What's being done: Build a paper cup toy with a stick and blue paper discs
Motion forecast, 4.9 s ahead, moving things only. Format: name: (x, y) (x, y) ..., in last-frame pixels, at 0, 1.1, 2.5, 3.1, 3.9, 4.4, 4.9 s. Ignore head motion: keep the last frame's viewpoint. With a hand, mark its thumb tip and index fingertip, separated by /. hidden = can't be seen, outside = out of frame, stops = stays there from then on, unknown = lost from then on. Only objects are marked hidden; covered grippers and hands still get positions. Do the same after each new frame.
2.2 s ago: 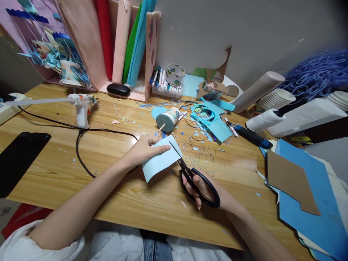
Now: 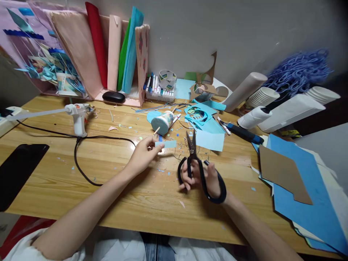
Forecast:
black scissors: (198, 171) (185, 182) (205, 152) stops
small light blue paper strip: (166, 144) (167, 149) (53, 146) (87, 128) (138, 137) stops
white hot glue gun: (79, 117) (79, 117) (63, 122) (127, 131) (157, 152) stops
left hand: (164, 144)/(160, 149) (170, 149)/(165, 158) (48, 148)/(63, 150) (84, 126)/(87, 130) (134, 135)/(136, 137) stops
right hand: (212, 161)/(186, 171) (184, 174)/(174, 184) (65, 131)/(79, 129) (125, 142)/(125, 141) (154, 167)/(152, 160) (156, 167)/(155, 165) (156, 166)/(155, 165)

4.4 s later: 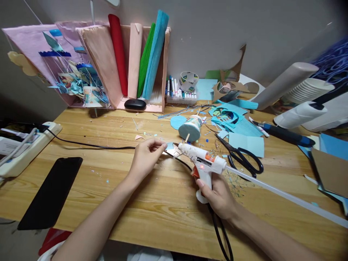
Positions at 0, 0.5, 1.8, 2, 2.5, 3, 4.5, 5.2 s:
small light blue paper strip: (170, 146) (170, 146) (168, 143) (168, 144) (170, 146) (169, 145) (84, 179) (179, 130)
white hot glue gun: (204, 164) (204, 164) (202, 165) (202, 165) (204, 165) (204, 164) (103, 133) (103, 131)
left hand: (168, 145)/(166, 147) (168, 146)/(167, 147) (166, 143)/(165, 144) (166, 143)/(165, 144) (168, 145)/(168, 147) (167, 144)/(167, 146) (64, 190)/(68, 182) (179, 128)/(177, 129)
right hand: (197, 180)/(192, 177) (197, 179)/(193, 177) (197, 182)/(194, 181) (196, 181)/(194, 180) (197, 181)/(194, 180) (197, 180)/(193, 178) (100, 151)/(106, 141) (191, 113)/(191, 115)

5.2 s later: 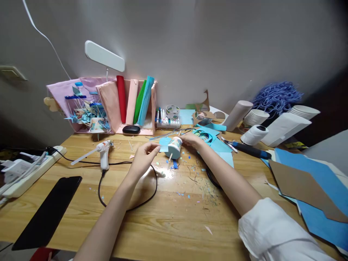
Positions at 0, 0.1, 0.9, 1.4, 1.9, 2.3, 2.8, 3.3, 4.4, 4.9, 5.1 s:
small light blue paper strip: (162, 149) (163, 151) (173, 164) (173, 164) (173, 163) (173, 161) (169, 160) (168, 163) stops
left hand: (161, 147)/(161, 148) (161, 149)/(161, 151) (171, 161)/(172, 163) (170, 161)/(172, 163) (171, 160)/(172, 163) (172, 157)/(173, 164) (175, 164)/(173, 164) (174, 165)/(173, 165) (174, 164)/(173, 169) (179, 167)/(177, 164) (177, 167)/(175, 165)
right hand: (176, 136)/(177, 137) (177, 133)/(179, 138) (178, 131)/(184, 138) (177, 132)/(183, 139) (177, 132)/(183, 139) (179, 130)/(184, 138) (179, 130)/(182, 137) (177, 132)/(183, 138) (181, 132)/(180, 136) (179, 132)/(180, 138) (179, 132)/(181, 138)

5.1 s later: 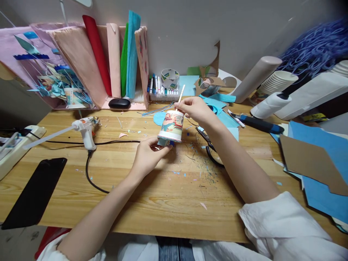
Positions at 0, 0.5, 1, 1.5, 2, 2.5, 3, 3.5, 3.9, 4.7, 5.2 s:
left hand: (171, 146)/(169, 144) (167, 144)/(168, 143) (169, 147)/(169, 148) (167, 148)/(171, 144) (169, 146)/(170, 148) (163, 144)/(167, 148) (164, 142)/(169, 147) (167, 144)/(170, 146) (165, 142)/(171, 147) (165, 141)/(168, 146) (162, 141)/(162, 148)
right hand: (175, 104)/(177, 112) (175, 102)/(178, 110) (175, 104)/(176, 108) (177, 102)/(177, 106) (176, 102)/(177, 107) (175, 105)/(178, 111) (174, 105)/(180, 112) (174, 107)/(180, 113) (173, 107)/(177, 115) (173, 107)/(179, 116) (172, 111)/(175, 118)

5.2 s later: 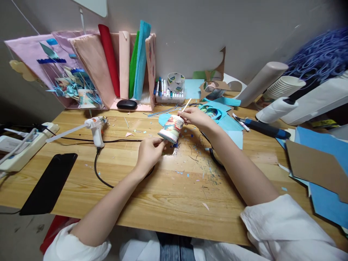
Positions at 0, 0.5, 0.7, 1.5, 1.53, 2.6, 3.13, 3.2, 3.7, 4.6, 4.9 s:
white hot glue gun: (96, 129) (96, 129) (96, 129) (108, 136) (110, 135) (221, 139) (219, 140) (219, 140) (218, 139) (190, 122) (191, 122)
paper cup with stick and blue disc: (172, 129) (168, 130) (169, 131) (162, 135) (162, 135) (166, 130) stops
left hand: (167, 141)/(167, 148) (172, 146)/(167, 148) (162, 150)/(159, 151) (101, 159)/(105, 154) (103, 162)/(105, 156) (164, 141)/(157, 152) (165, 135)/(164, 145) (166, 136)/(165, 147) (167, 142)/(163, 146) (167, 142)/(167, 146) (163, 141)/(171, 144)
right hand: (177, 113)/(180, 120) (176, 114)/(179, 121) (181, 110)/(181, 116) (84, 156)/(83, 150) (84, 160)/(84, 152) (209, 150)/(201, 148) (208, 151)/(201, 143) (208, 151)/(201, 143) (208, 151)/(200, 143) (179, 132)/(171, 128) (179, 133)/(171, 129)

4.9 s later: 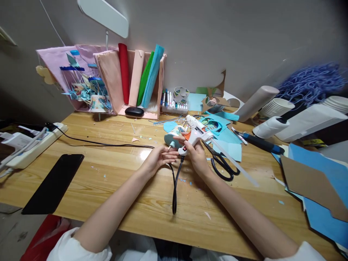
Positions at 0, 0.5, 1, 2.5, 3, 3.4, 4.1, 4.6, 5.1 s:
small light blue paper strip: (172, 145) (173, 145) hidden (167, 142) (163, 139) (162, 141) (163, 142) (166, 142) hidden
white hot glue gun: (196, 132) (198, 132) (196, 131) (214, 152) (210, 150) (209, 149) (208, 151) (205, 156) (200, 159)
left hand: (169, 148)/(176, 151) (175, 144)/(171, 150) (175, 142)/(170, 149) (166, 148)/(167, 146) (163, 144)/(164, 143) (162, 142)/(160, 141) (163, 144)/(163, 139) (165, 142)/(165, 142) (167, 142)/(167, 143)
right hand: (185, 141)/(178, 137) (187, 142)/(179, 138) (185, 141)/(178, 137) (202, 164)/(196, 157) (200, 162)/(194, 155) (200, 160)/(194, 155) (198, 163)/(191, 159) (196, 169)/(189, 161) (192, 173)/(185, 168)

